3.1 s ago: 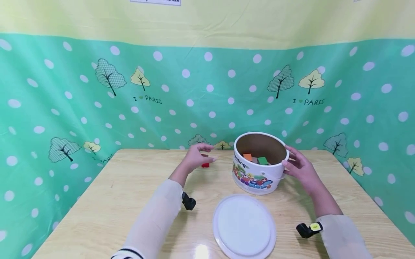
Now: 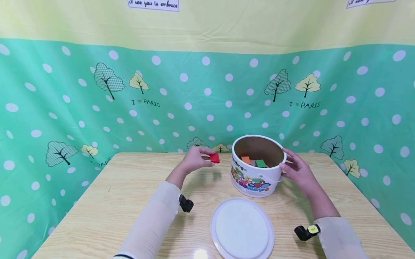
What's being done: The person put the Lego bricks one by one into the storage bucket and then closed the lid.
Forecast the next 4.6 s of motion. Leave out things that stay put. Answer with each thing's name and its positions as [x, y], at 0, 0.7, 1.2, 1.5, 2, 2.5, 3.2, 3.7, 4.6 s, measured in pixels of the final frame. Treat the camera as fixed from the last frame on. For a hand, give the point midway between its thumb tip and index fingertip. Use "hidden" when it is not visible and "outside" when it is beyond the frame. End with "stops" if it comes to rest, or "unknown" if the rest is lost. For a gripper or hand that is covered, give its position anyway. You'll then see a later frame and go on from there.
red toy brick: [215, 158] [233, 144] [241, 145] [246, 145] hidden hidden hidden hidden hidden
left hand: [213, 160] [230, 145] [240, 148] [246, 147] [250, 145] [239, 147] [222, 157] [208, 168] [199, 191]
right hand: [281, 156] [281, 156] [281, 156] [281, 156] [281, 156] [281, 156] [284, 161] [286, 168] [277, 193]

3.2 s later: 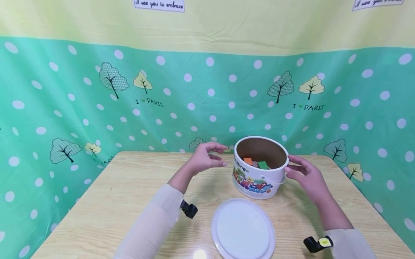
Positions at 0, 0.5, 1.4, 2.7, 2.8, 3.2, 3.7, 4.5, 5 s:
round white bucket lid: [243, 229] [243, 229] [243, 229] [243, 229] [243, 229] [242, 231] [239, 227] [234, 218] [242, 208]
left hand: [225, 157] [211, 168] [201, 191] [209, 216] [210, 218] [212, 219] [211, 214] [205, 205] [207, 199]
right hand: [287, 162] [289, 170] [279, 195] [269, 221] [269, 223] [268, 224] [266, 222] [262, 219] [273, 207]

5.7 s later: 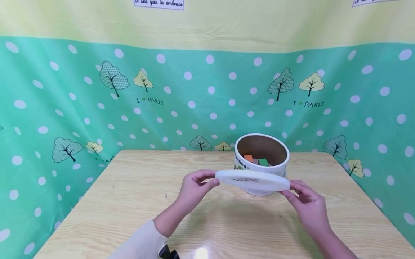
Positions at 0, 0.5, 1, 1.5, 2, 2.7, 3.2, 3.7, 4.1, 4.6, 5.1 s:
round white bucket lid: [253, 180] [261, 168] [265, 160] [264, 152] [262, 146] [262, 149] stops
left hand: [216, 179] [225, 165] [232, 160] [235, 153] [237, 147] [238, 150] [240, 146] [242, 148] [241, 150] stops
right hand: [283, 188] [293, 176] [293, 164] [290, 159] [287, 151] [284, 154] [283, 151] [282, 153] stops

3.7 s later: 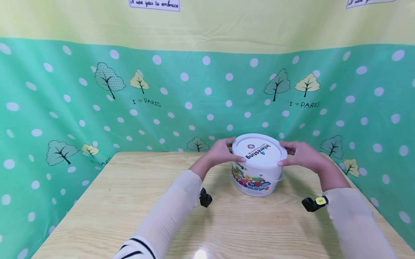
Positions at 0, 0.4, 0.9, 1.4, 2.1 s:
left hand: [239, 149] [239, 151] [238, 151] [236, 152] [215, 161]
right hand: [279, 153] [278, 155] [278, 155] [279, 155] [289, 167]

